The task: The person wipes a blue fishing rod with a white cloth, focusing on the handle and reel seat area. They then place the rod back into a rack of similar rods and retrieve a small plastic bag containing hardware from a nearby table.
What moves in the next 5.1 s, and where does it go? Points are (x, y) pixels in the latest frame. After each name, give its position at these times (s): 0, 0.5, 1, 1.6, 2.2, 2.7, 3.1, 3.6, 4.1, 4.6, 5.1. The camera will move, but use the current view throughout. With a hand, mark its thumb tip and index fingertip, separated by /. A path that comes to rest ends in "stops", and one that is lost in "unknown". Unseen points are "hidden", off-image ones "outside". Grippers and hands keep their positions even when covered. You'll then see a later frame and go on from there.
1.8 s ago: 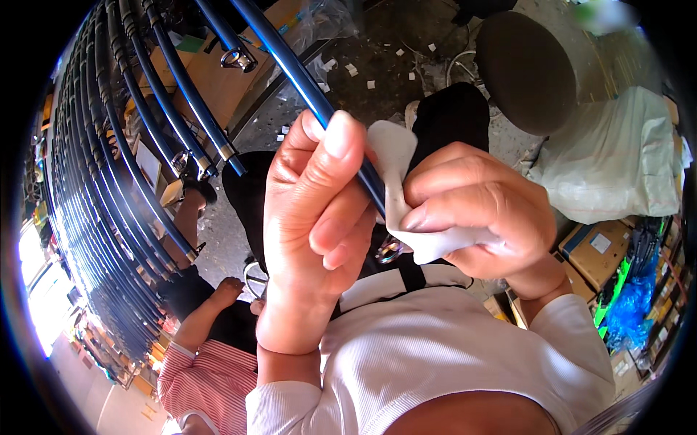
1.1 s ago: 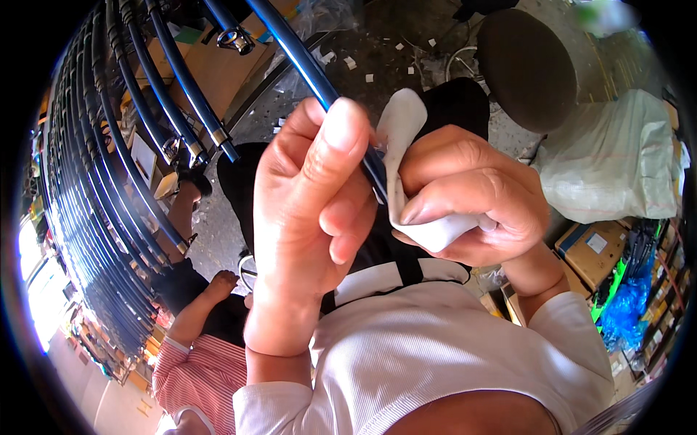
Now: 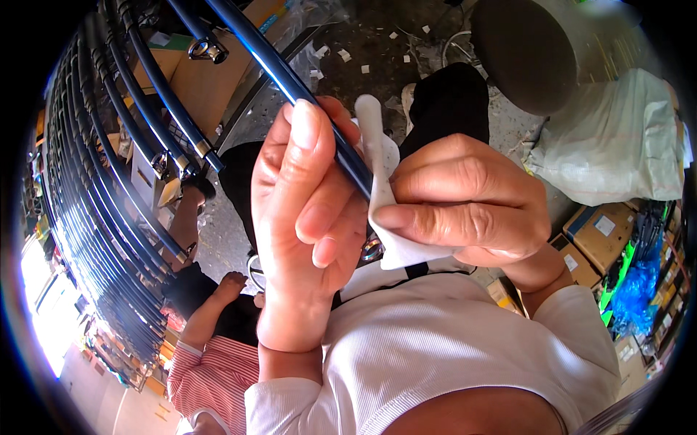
white cloth: (387, 196) (422, 150) (421, 122) (387, 106) (429, 88) (447, 66) (469, 135) (305, 384) (349, 405) (366, 398) (385, 409)
blue fishing rod: (278, 67) (287, 28) outside outside outside outside outside outside hidden hidden hidden
blue rolling stool: hidden hidden (302, 193) (302, 193) (302, 193) (302, 193) (302, 193) (302, 193) (496, 297) (499, 237) (514, 186)
left hand: (274, 116)/(324, 90) (277, 70)/(322, 35) (358, 121)/(383, 112) unknown
right hand: (399, 239)/(386, 209) (422, 157)/(414, 136) (418, 121)/(418, 112) (388, 97)/(388, 88) (429, 76)/(430, 74) (439, 50)/(439, 48) (456, 128)/(440, 118) (300, 385)/(293, 378) (344, 403)/(342, 405) (359, 398)/(358, 401) (378, 416)/(379, 415)

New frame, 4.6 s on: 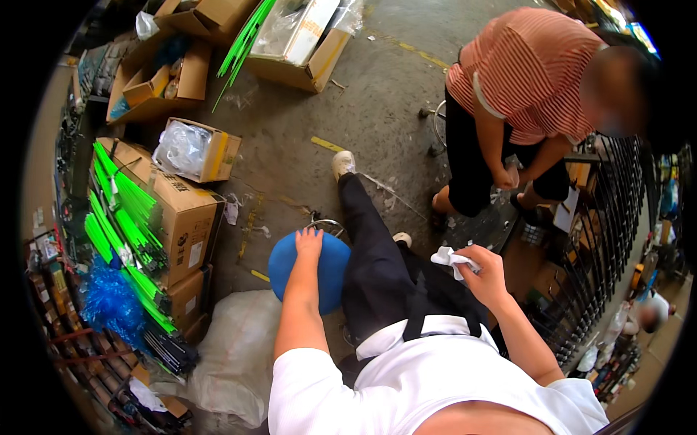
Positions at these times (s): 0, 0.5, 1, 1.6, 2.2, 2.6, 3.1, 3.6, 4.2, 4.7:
white cloth: (451, 260) (445, 228) (439, 208) (444, 134) (462, 122) (502, 99) (496, 76) (528, 86) (541, 75) (563, 82)
blue rolling stool: (309, 272) (308, 290) (300, 273) (290, 222) (293, 178) (321, 138) (337, 86) (340, 70) (373, 28) (349, 57)
left hand: (316, 247)/(320, 232) (311, 268)/(316, 251) (306, 249)/(309, 231) (317, 175)/(319, 180) (330, 145)/(331, 149) (353, 116)/(352, 121) (367, 75)/(365, 82) (370, 71)/(366, 78) (407, 46)/(406, 49) (384, 63)/(379, 71)
right hand: (459, 265)/(458, 254) (397, 144)/(390, 133) (393, 99)/(385, 91) (383, 14)/(379, 10) outside outside outside outside (545, 15)/(543, 17) (544, 21)/(543, 26)

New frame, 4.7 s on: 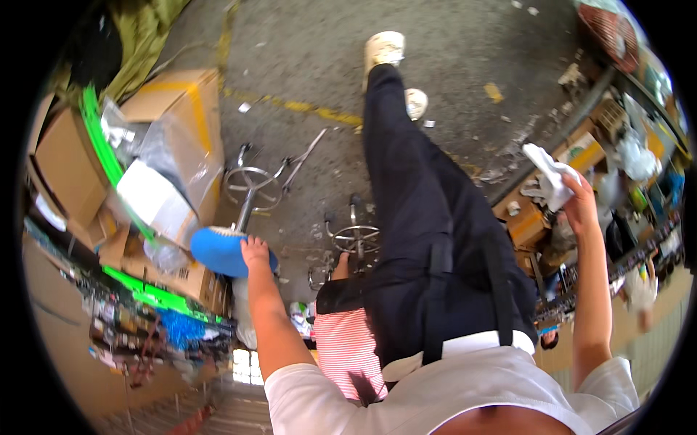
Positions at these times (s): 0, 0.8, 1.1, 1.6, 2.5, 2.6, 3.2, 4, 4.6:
white cloth: (552, 175) (532, 151) (499, 151) (600, 80) (622, 282) (622, 282) (622, 282) (622, 282) hidden
blue rolling stool: (233, 251) (237, 225) (252, 181) (247, 43) hidden hidden hidden hidden hidden
left hand: (263, 249)/(263, 246) (250, 199)/(252, 200) (242, 166)/(253, 139) (280, 29)/(282, 23) unknown
right hand: (565, 176)/(560, 167) (551, 142)/(547, 133) (575, 139)/(569, 128) (648, 88)/(645, 82) unknown

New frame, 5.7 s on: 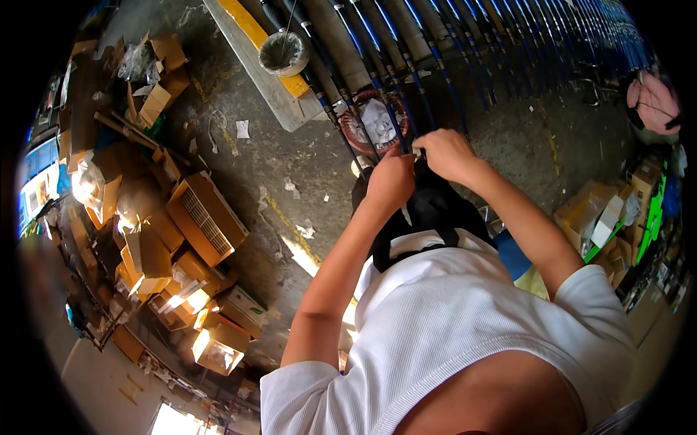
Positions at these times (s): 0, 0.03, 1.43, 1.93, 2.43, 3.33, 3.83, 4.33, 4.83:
left hand: (406, 159)/(412, 151) (405, 155)/(412, 148) (428, 144)/(432, 129) (436, 109)/(436, 91) (443, 140)/(441, 128) (468, 87)/(469, 72) (477, 123)/(476, 118) (504, 105)/(506, 93) (502, 80)/(495, 64)
right hand: (428, 147)/(417, 144) (426, 142)/(414, 139) (468, 130)/(457, 118) (452, 94)/(438, 81) (457, 148)/(457, 137) (488, 79)/(472, 68) (491, 119)/(484, 111) (524, 104)/(512, 94) (525, 81)/(512, 66)

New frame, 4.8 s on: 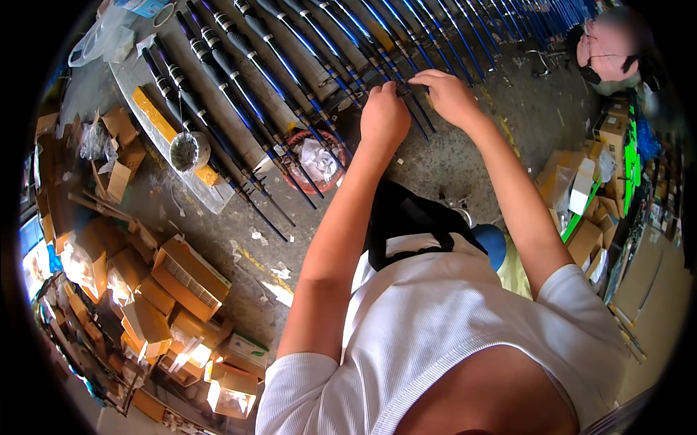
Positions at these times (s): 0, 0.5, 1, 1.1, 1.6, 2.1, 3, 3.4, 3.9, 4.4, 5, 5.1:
left hand: (402, 101)/(393, 85) (422, 144)/(405, 115) (421, 152)/(413, 124) (419, 150)/(414, 125) (417, 145)/(410, 130) (434, 121)/(429, 106) (414, 87)/(409, 73) (426, 121)/(425, 108) (454, 92)/(453, 85) (439, 67)/(434, 56) (466, 92)/(462, 82) (475, 82)/(472, 71)
right hand: (432, 91)/(414, 79) (426, 135)/(421, 120) (427, 142)/(421, 135) (425, 144)/(423, 142) (440, 112)/(433, 108) (438, 101)/(427, 98) (440, 72)/(424, 64) (434, 98)/(427, 93) (465, 85)/(454, 81) (458, 53)/(448, 50) (480, 78)/(480, 73) (485, 64)/(484, 59)

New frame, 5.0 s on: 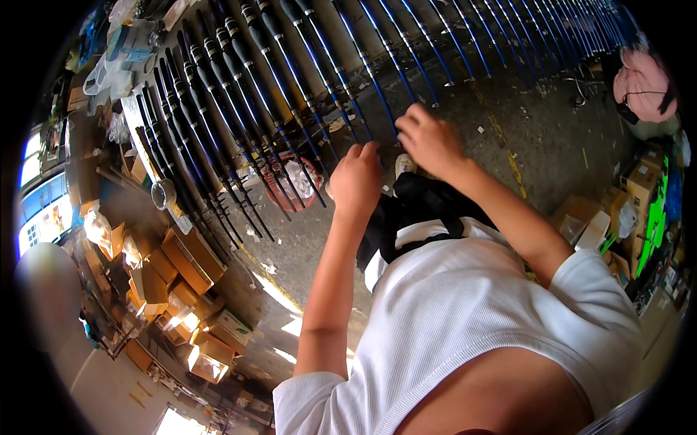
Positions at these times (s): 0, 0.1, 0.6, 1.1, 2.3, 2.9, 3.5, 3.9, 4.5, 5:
left hand: (376, 158)/(377, 145) (393, 144)/(395, 129) (388, 113)/(387, 94) (433, 119)/(439, 97) (445, 133)/(444, 127) (480, 101)/(479, 96) (470, 70)/(465, 59) (504, 77)/(502, 69) (494, 54)/(488, 42) (493, 90)/(490, 84)
right hand: (403, 138)/(405, 131) (422, 116)/(423, 109) (410, 98)/(401, 90) (467, 89)/(454, 76) (468, 124)/(460, 114) (507, 95)/(492, 89) (514, 56)/(498, 50) (527, 70)/(514, 66) (517, 51)/(508, 42) (506, 86)/(506, 85)

